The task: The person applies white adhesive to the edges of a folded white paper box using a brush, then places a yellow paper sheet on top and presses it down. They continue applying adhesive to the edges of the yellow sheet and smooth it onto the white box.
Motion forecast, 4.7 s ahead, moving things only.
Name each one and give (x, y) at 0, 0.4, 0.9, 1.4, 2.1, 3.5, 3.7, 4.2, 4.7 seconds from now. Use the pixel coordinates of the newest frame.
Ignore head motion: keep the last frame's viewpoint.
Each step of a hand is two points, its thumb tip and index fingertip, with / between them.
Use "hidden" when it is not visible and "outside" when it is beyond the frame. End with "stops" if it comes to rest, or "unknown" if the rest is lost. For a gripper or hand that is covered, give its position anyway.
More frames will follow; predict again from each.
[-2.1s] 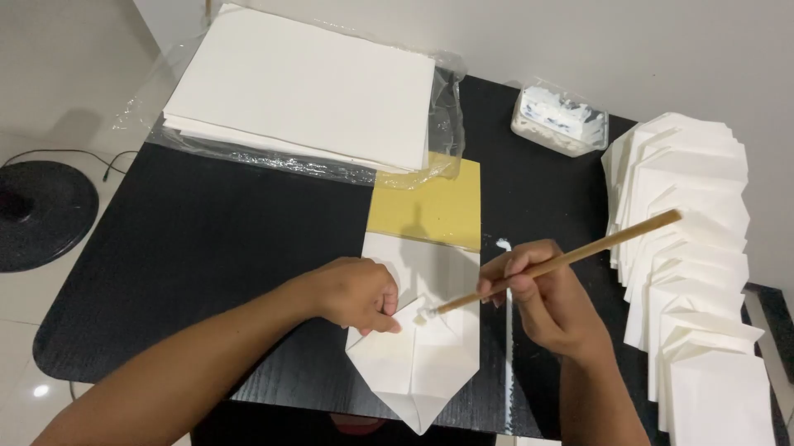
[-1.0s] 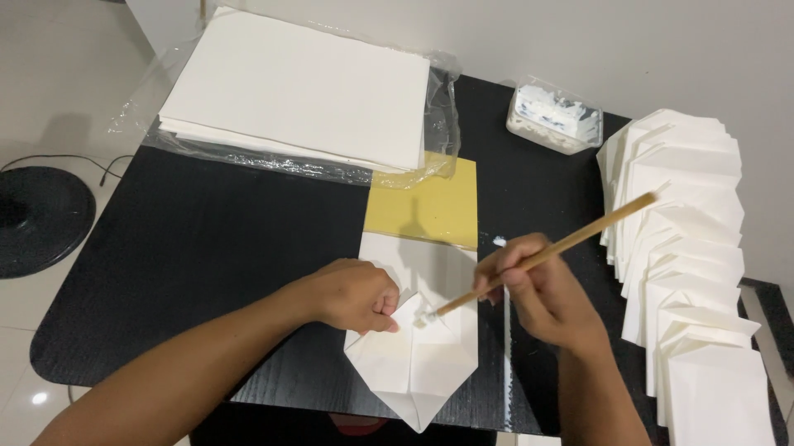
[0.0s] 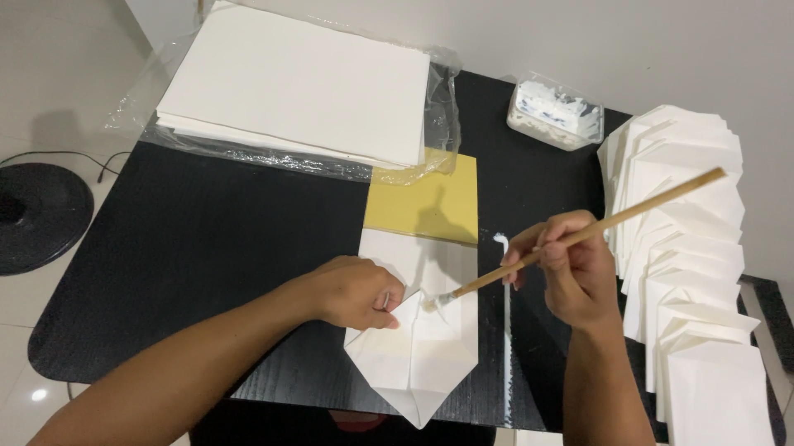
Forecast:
wooden glue brush: (574, 240) (565, 240) (575, 237) (572, 231) (553, 237) (541, 250) (561, 249) (537, 253) (558, 263)
right hand: (552, 242)/(541, 238) (542, 244)/(535, 243) (555, 237)/(546, 237) (552, 230)/(543, 235) (528, 243)/(522, 246) (518, 261)/(508, 266) (537, 254)/(527, 257) (508, 266)/(502, 270) (519, 278)/(511, 281)

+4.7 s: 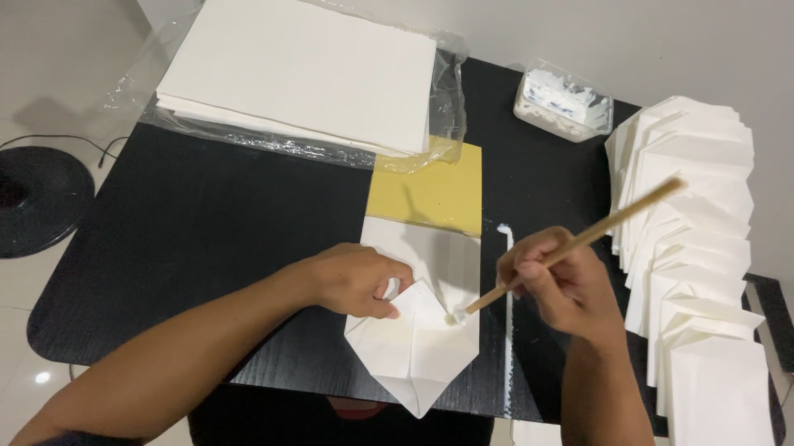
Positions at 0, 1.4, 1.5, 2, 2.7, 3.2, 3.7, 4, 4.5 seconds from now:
wooden glue brush: (563, 251) (527, 306) (523, 295) (572, 270) (593, 267) (598, 253) (585, 244) (583, 253) (607, 240)
left hand: (392, 308)/(400, 295) (393, 346)/(386, 294) (392, 345)/(384, 298) (391, 340)/(373, 305) (390, 334)/(367, 309) (391, 333)/(366, 310) (391, 336)/(372, 308) stops
right hand: (523, 266)/(515, 269) (472, 322)/(478, 308) (478, 306)/(470, 299) (535, 281)/(517, 272) (571, 278)/(547, 266) (576, 260)/(553, 244) (552, 252)/(536, 241) (556, 262)/(539, 254) (591, 245)/(568, 237)

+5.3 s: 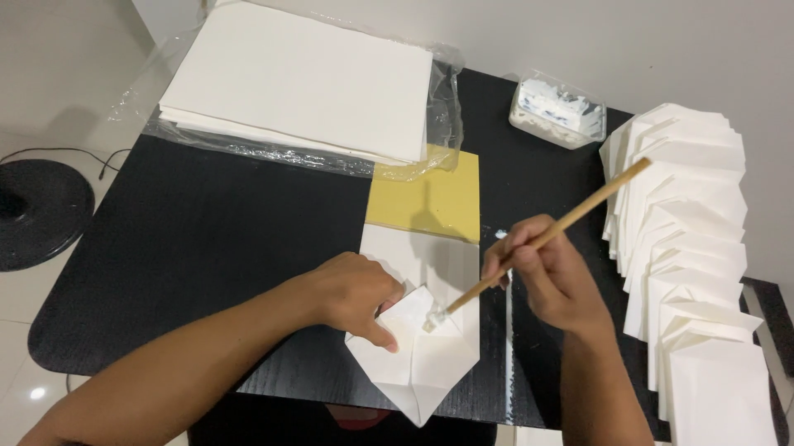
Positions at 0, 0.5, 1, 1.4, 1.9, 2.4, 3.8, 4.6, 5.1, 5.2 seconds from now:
wooden glue brush: (537, 243) (562, 238) (633, 199) (623, 141) (598, 150) (598, 150) (598, 150) (601, 145) (610, 138) (622, 140)
left hand: (393, 341)/(376, 315) (393, 341)/(373, 313) (390, 351)/(373, 314) (390, 352)/(371, 314) (393, 351)/(378, 316) (390, 347)/(383, 319) (425, 394)/(418, 322) (405, 342)/(414, 329) (413, 396)/(404, 363) (404, 395)/(400, 371)
right hand: (519, 251)/(506, 248) (549, 243)/(532, 242) (666, 175)/(658, 193) (620, 126)/(626, 141) (509, 238)/(520, 213) (441, 369)/(440, 319) (428, 378)/(439, 323) (604, 158)/(627, 153) (634, 144)/(620, 139) (646, 148)/(632, 140)

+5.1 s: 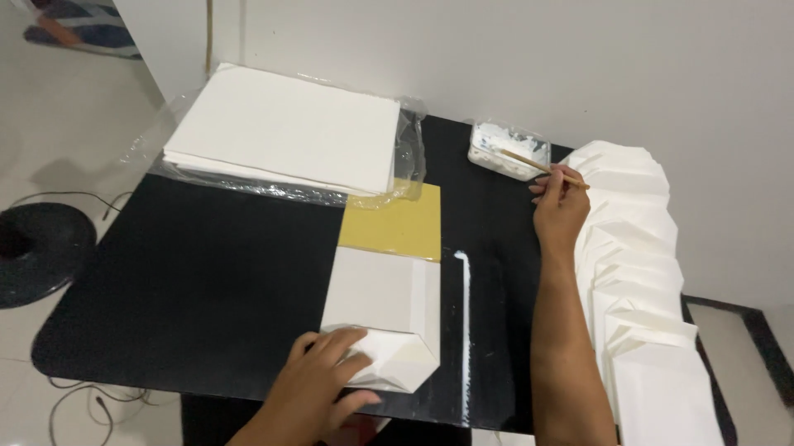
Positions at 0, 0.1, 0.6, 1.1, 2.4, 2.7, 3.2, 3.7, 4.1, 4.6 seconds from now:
wooden glue brush: (538, 166) (548, 167) (539, 164) (527, 163) (517, 346) (498, 385) (485, 414) (507, 400) (496, 436) (500, 433)
left hand: (376, 398)/(369, 367) (368, 396)/(365, 375) (375, 401)/(366, 365) (370, 406)/(367, 388) (389, 420)/(365, 326) (387, 435)/(366, 326) (387, 430)/(377, 335) (377, 427)/(375, 339) (383, 426)/(373, 338) (372, 421)/(373, 340)
right hand: (561, 171)/(551, 167) (570, 173)/(560, 168) (561, 172)/(550, 168) (546, 172)/(537, 165) (567, 337)/(561, 338) (524, 395)/(514, 383) (485, 417)/(459, 399) (524, 421)/(513, 392) (467, 433)/(458, 430) (492, 440)/(481, 436)

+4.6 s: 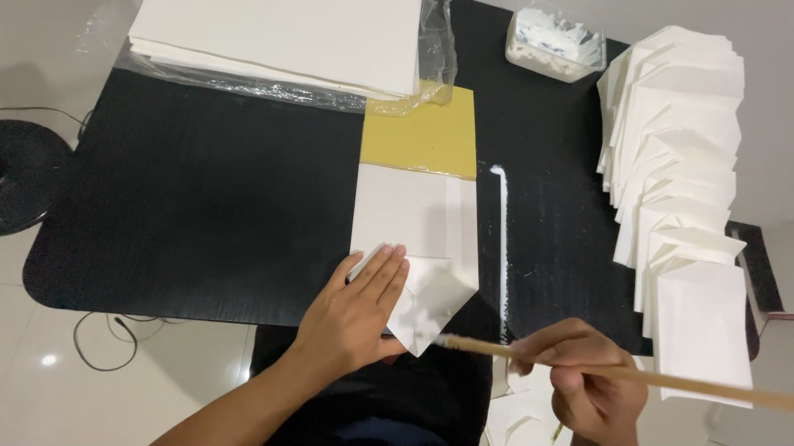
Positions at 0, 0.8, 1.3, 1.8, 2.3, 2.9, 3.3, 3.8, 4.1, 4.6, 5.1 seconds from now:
wooden glue brush: (602, 369) (602, 364) (604, 340) (732, 108) (657, 18) (654, 20) (683, 58) (626, 286) (602, 361) (618, 391) (613, 382)
left hand: (406, 342)/(406, 263) (419, 343)/(407, 264) (416, 341)/(408, 264) (408, 350)/(405, 268) (409, 320)/(411, 283) (402, 321)/(413, 281) (414, 326)/(413, 282) (415, 350)/(422, 281) (413, 349)/(432, 269) (406, 347)/(432, 269) (407, 341)/(392, 262)
right hand: (564, 369)/(548, 363) (562, 360)/(551, 358) (553, 349)/(536, 349) (750, 91)/(735, 98) (639, 10)/(636, 11) (637, 13)/(633, 16) (685, 43)/(674, 47) (578, 293)/(571, 288) (523, 353)/(518, 347) (540, 377)/(529, 374) (543, 378)/(537, 375)

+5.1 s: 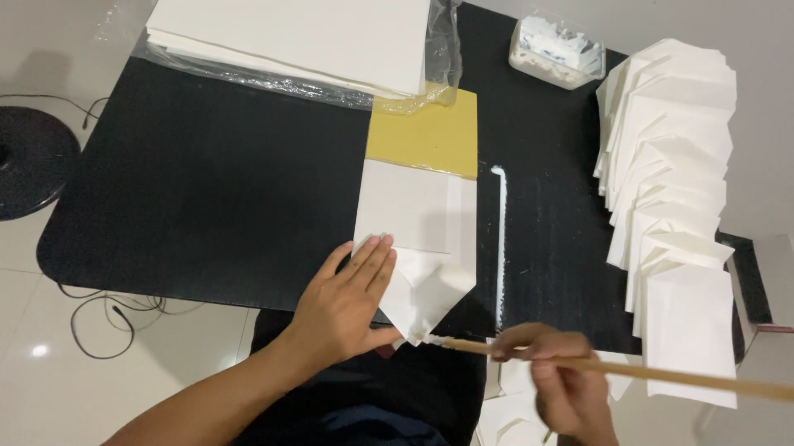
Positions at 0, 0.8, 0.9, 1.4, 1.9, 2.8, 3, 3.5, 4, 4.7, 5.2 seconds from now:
wooden glue brush: (602, 365) (574, 300) (586, 301) (614, 316) (582, 387) (575, 386) (586, 392) (592, 375) (574, 348) (596, 333) (548, 295)
left hand: (406, 329)/(396, 252) (405, 330)/(388, 253) (405, 331)/(388, 253) (406, 329)/(388, 253) (404, 328)/(386, 254) (404, 331)/(387, 253) (401, 332)/(387, 253) (401, 330)/(388, 254) (390, 330)/(388, 254) (395, 328)/(389, 253) (397, 329)/(389, 253)
right hand: (536, 362)/(531, 359) (546, 304)/(536, 308) (556, 305)/(547, 307) (582, 316)/(576, 314) (546, 366)/(531, 387) (541, 367)/(522, 384) (530, 377)/(518, 379) (533, 369)/(524, 367) (515, 348)/(507, 348) (547, 338)/(538, 341) (524, 299)/(514, 303)

